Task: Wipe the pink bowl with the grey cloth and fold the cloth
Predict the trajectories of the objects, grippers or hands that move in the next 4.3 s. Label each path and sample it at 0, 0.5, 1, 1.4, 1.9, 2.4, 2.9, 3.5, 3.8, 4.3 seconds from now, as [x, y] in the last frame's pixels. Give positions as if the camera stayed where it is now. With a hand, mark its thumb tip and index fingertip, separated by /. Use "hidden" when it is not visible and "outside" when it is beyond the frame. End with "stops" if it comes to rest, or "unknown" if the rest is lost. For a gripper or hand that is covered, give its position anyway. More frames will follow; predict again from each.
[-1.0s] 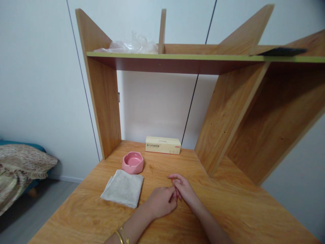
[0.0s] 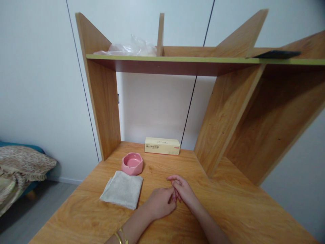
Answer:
left hand: [173, 200]/[174, 201] [172, 201]/[175, 202] [170, 200]/[174, 202] [170, 197]/[172, 200] [171, 195]/[171, 199] [172, 196]/[171, 200] [174, 201]/[174, 203] [173, 195]/[176, 201] [176, 197]/[178, 200] [152, 164]/[154, 168]
right hand: [171, 181]/[168, 180] [172, 181]/[168, 180] [171, 181]/[167, 180] [171, 183]/[167, 180] [167, 183]/[164, 181] [168, 184]/[164, 181] [170, 184]/[165, 180] [177, 178]/[172, 175] [180, 179]/[176, 174] [180, 180]/[176, 173]

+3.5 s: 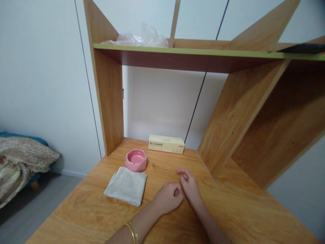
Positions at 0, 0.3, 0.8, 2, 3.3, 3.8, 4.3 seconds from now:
pink bowl: [136, 160] [136, 160] [136, 160] [136, 160] [150, 171] [154, 173] [156, 171]
grey cloth: [126, 186] [126, 186] [126, 186] [126, 186] [174, 184] [170, 176] [172, 184]
left hand: [178, 193]/[180, 200] [182, 196]/[183, 199] [157, 162]/[159, 166] [131, 156]/[129, 164] [142, 166]/[143, 174] [149, 168]/[149, 174] unknown
right hand: [182, 177]/[177, 173] [185, 178]/[181, 173] [185, 179]/[181, 171] [185, 178]/[179, 173] [175, 175]/[175, 176] [172, 162]/[169, 163] [167, 174]/[175, 162]

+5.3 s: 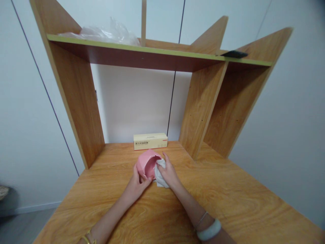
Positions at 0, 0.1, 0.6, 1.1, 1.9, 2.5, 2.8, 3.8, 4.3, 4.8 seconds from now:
pink bowl: [148, 165] [147, 165] [150, 169] [148, 171] [147, 168] [139, 164] [140, 163] [180, 159] stops
grey cloth: [160, 175] [160, 175] [162, 175] [161, 174] [161, 172] [157, 201] [156, 195] [156, 195] [156, 187] [187, 191]
left hand: [151, 176]/[141, 162] [150, 175]/[142, 163] [151, 177]/[142, 158] [146, 177]/[142, 159] [149, 175]/[141, 162] [136, 163]/[134, 168] [137, 164]/[136, 167] [141, 168]/[145, 172] [142, 170]/[145, 175] [149, 178]/[150, 181]
right hand: [159, 164]/[163, 151] [158, 164]/[164, 150] [160, 165]/[164, 151] [158, 164]/[162, 148] [160, 162]/[163, 149] [145, 190]/[151, 180] [147, 161]/[149, 161] [178, 166]/[177, 169] [162, 187]/[160, 177] [211, 188]/[212, 181]

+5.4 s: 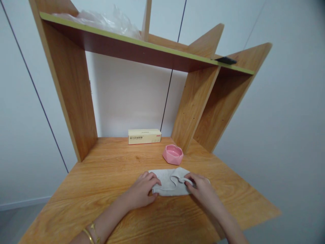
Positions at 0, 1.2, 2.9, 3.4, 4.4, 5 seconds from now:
grey cloth: [171, 183] [168, 187] [174, 186] [151, 184] [183, 172] [183, 172]
left hand: [155, 196]/[161, 188] [145, 186]/[147, 187] [147, 185]/[155, 180] [129, 167]/[133, 166] [138, 173]/[142, 175] [137, 174]/[140, 177]
right hand: [187, 183]/[183, 182] [187, 194]/[190, 195] unknown

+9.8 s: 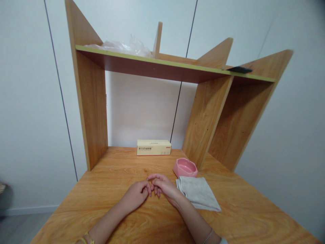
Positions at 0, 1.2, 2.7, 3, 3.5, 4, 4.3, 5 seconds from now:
grey cloth: [199, 193] [199, 193] [199, 193] [196, 188] [155, 193] [115, 197] stops
left hand: [146, 190]/[150, 196] [148, 195]/[153, 201] [167, 239]/outside [166, 238]/outside unknown
right hand: [153, 183]/[148, 180] [151, 181]/[148, 180] [138, 172]/[136, 168] [185, 192]/[182, 189] unknown

